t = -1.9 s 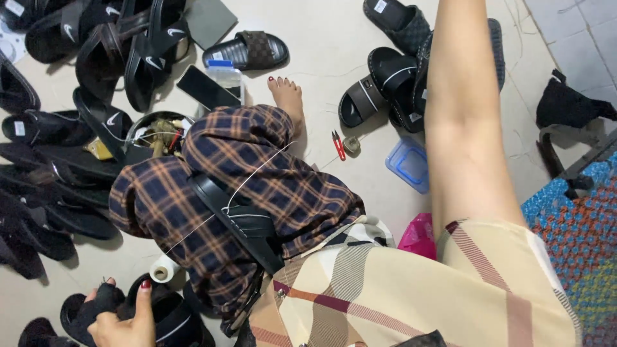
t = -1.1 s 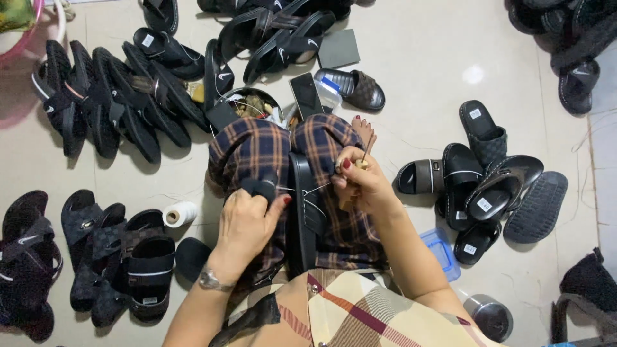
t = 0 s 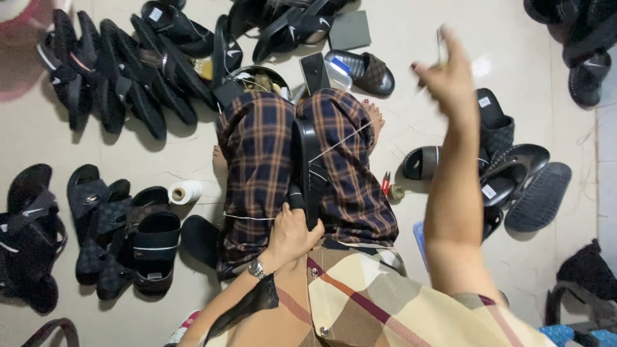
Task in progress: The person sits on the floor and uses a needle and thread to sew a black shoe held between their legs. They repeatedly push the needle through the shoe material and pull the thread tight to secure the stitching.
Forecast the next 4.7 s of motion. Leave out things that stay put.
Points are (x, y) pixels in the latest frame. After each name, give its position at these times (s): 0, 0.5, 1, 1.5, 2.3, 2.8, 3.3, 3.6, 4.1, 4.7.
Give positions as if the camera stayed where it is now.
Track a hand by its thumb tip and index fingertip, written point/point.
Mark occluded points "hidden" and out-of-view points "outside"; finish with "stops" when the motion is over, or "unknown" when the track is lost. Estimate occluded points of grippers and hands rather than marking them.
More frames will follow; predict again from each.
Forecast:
black slide sandal: (309, 173) (317, 169) (317, 169) (318, 161) stops
wooden-handled sewing awl: (442, 60) (343, 160) (436, 155) (353, 162) (354, 168) (340, 159) (373, 169) (368, 163) (344, 172) (367, 157)
white sewing thread: (326, 152) (288, 182) (291, 176) (301, 170) (301, 168) (304, 169) (306, 166) (323, 169) (308, 165) (326, 160)
left hand: (320, 221)/(299, 221) (210, 225)/(211, 204) unknown
right hand: (404, 65)/(420, 32) (328, 172)/(312, 129) (427, 161)/(420, 135) (355, 171)/(330, 156) (388, 164)/(364, 169) (343, 166)/(348, 148) (368, 183)/(364, 169) (340, 176)/(347, 158) (341, 177)/(343, 172) (349, 167)/(340, 136)

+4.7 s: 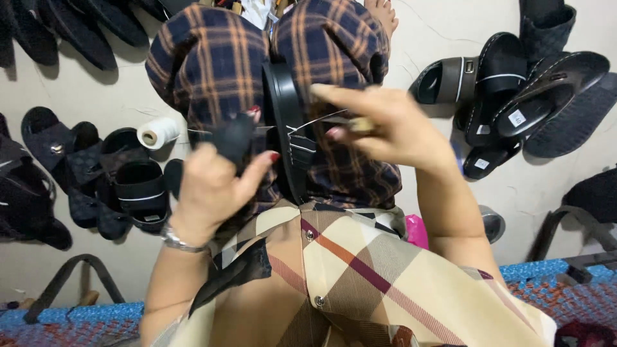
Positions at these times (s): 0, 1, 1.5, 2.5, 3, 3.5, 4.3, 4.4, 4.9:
wooden-handled sewing awl: (357, 124) (339, 118) (326, 116) (385, 131) (357, 144) (573, 43) (370, 57) (398, 27) (339, 106)
white sewing thread: (301, 126) (272, 137) (266, 133) (276, 126) (288, 125) (302, 127) (300, 122) (299, 116) (270, 126)
left hand: (270, 159)/(242, 172) (251, 144)/(230, 118) (296, 155)/(273, 83) (282, 152)/(236, 120) (300, 152)/(261, 111) (125, 130)/(105, 144) (259, 202)/(245, 214) (202, 181)/(216, 196) (290, 146)/(276, 72)
right hand: (333, 136)/(317, 94) (343, 123)/(308, 113) (341, 120)/(295, 110) (380, 156)/(369, 131) (349, 153)/(354, 142) (552, 22)/(573, 1) (336, 51)/(341, 53) (372, 51)/(357, 27) (342, 116)/(306, 100)

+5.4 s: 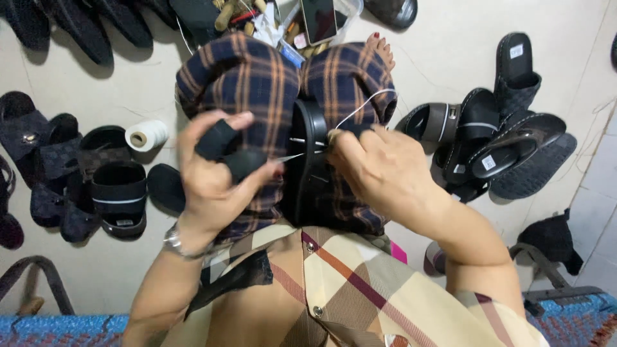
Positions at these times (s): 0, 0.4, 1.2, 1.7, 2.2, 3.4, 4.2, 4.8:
black slide sandal: (309, 159) (309, 159) (311, 161) (311, 162) (307, 162) (291, 156) (300, 134) (305, 141)
wooden-handled sewing awl: (335, 141) (325, 136) (410, 167) (408, 153) (508, 122) (312, 150) (545, 120) (352, 160)
white sewing thread: (291, 157) (293, 165) (316, 150) (327, 153) (322, 140) (244, 135) (306, 158) (285, 169)
left hand: (279, 164)/(254, 138) (303, 175)/(285, 165) (315, 168)/(279, 139) (317, 173)/(282, 124) (191, 114)/(151, 129) (309, 203)/(282, 211) unknown
right hand: (330, 151)/(340, 139) (339, 152)/(328, 140) (393, 177)/(357, 152) (367, 177)/(372, 160) (507, 103)/(526, 84) (286, 150)/(283, 94) (502, 122)/(525, 91) (364, 161)/(322, 153)

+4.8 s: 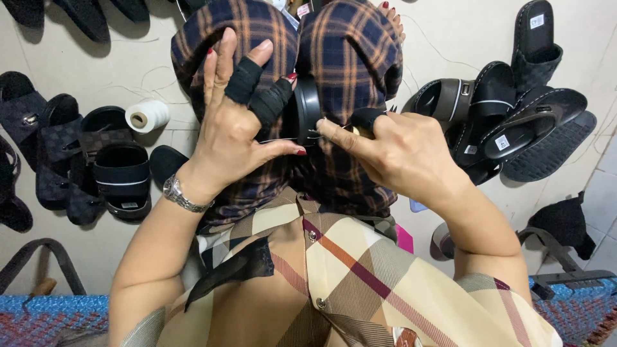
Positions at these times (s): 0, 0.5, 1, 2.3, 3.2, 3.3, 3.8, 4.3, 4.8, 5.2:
wooden-handled sewing awl: (355, 130) (330, 132) (325, 130) (471, 112) (592, 114) (488, 141) (365, 140) (348, 138) (332, 137) (405, 157)
white sewing thread: (283, 141) (286, 134) (294, 138) (325, 141) (294, 136) (289, 136) (279, 145) (281, 140) (293, 149) (321, 142)
left hand: (305, 150)/(291, 79) (301, 148)/(274, 96) (292, 157)/(285, 143) (320, 148)/(292, 103) (123, 122)/(86, 129) (157, 125)/(94, 87) (203, 166)/(195, 123) (304, 154)/(289, 92) (278, 173)/(281, 158) (312, 151)/(270, 132)
right hand: (369, 131)/(323, 123) (327, 138)/(309, 120) (336, 142)/(328, 129) (444, 115)/(434, 102) (565, 87)/(569, 82) (464, 115)/(475, 94) (359, 148)/(342, 127) (363, 143)/(320, 130) (338, 147)/(334, 133) (386, 167)/(355, 143)

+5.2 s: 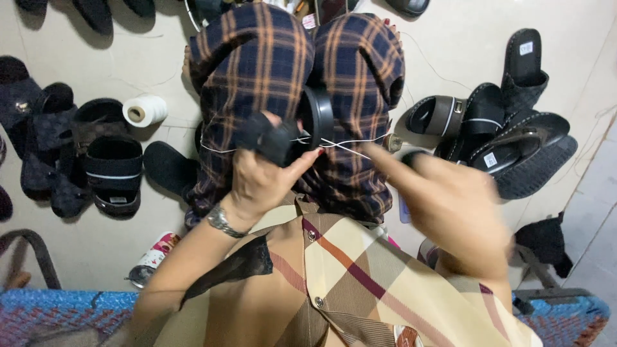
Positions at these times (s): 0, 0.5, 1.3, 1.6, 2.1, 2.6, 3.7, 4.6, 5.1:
black slide sandal: (316, 120) (325, 123) (316, 123) (316, 123) (304, 101) (314, 120) (314, 120) (314, 120) (317, 125)
wooden-handled sewing awl: (410, 166) (381, 162) (401, 162) (425, 107) (324, 152) (363, 148) (342, 148) (380, 185) (371, 191)
white sewing thread: (330, 145) (342, 145) (330, 152) (335, 138) (220, 155) (278, 147) (296, 163) (298, 154) (337, 153)
left hand: (319, 154)/(281, 130) (323, 150)/(305, 104) (294, 207)/(293, 203) (293, 184)/(259, 190) (293, 152)/(282, 157) (59, 114)/(16, 122) (279, 182)/(275, 169) (290, 177)/(256, 142) (317, 156)/(300, 129)
right hand: (389, 175)/(363, 148) (365, 156)/(362, 146) (372, 168)/(368, 166) (385, 99)/(384, 98) (295, 138)/(314, 124) (359, 153)/(339, 140) (342, 158)/(346, 145) (355, 199)/(366, 163) (362, 183)/(348, 182)

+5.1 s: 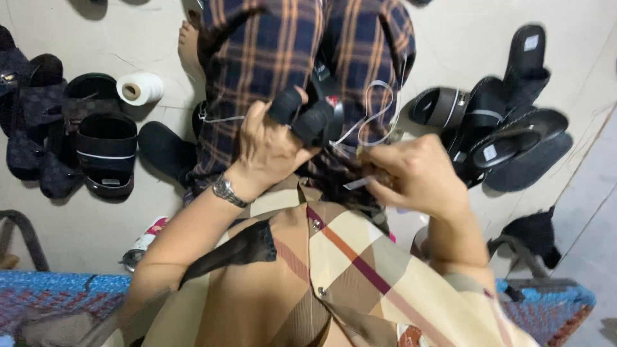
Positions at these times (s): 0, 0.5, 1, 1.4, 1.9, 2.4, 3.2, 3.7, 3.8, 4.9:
black slide sandal: (326, 108) (322, 109) (322, 109) (322, 109) (322, 109) (319, 105) (324, 113) (330, 120) (324, 115) (326, 109)
wooden-handled sewing awl: (380, 176) (585, 169) (402, 148) (403, 110) (372, 142) (347, 141) (359, 151) (389, 159) (390, 160) (375, 172)
white sewing thread: (345, 138) (323, 143) (345, 152) (335, 143) (303, 142) (338, 100) (314, 144) (346, 138) (343, 140) (333, 144)
left hand: (323, 141)/(308, 112) (123, 110)/(59, 104) (300, 168)/(289, 146) (286, 181)/(269, 191) (315, 167)/(302, 85) (321, 151)/(304, 102) (316, 157)/(288, 137) (340, 149)/(310, 114) (331, 141)/(312, 124) (281, 180)/(250, 180)
right hand: (371, 168)/(357, 167) (578, 153)/(573, 155) (366, 164)/(356, 163) (379, 98)/(386, 99) (365, 151)/(342, 135) (354, 152)/(326, 129) (376, 167)/(354, 148) (352, 161)/(367, 140) (348, 181)/(359, 154) (355, 173)/(354, 159)

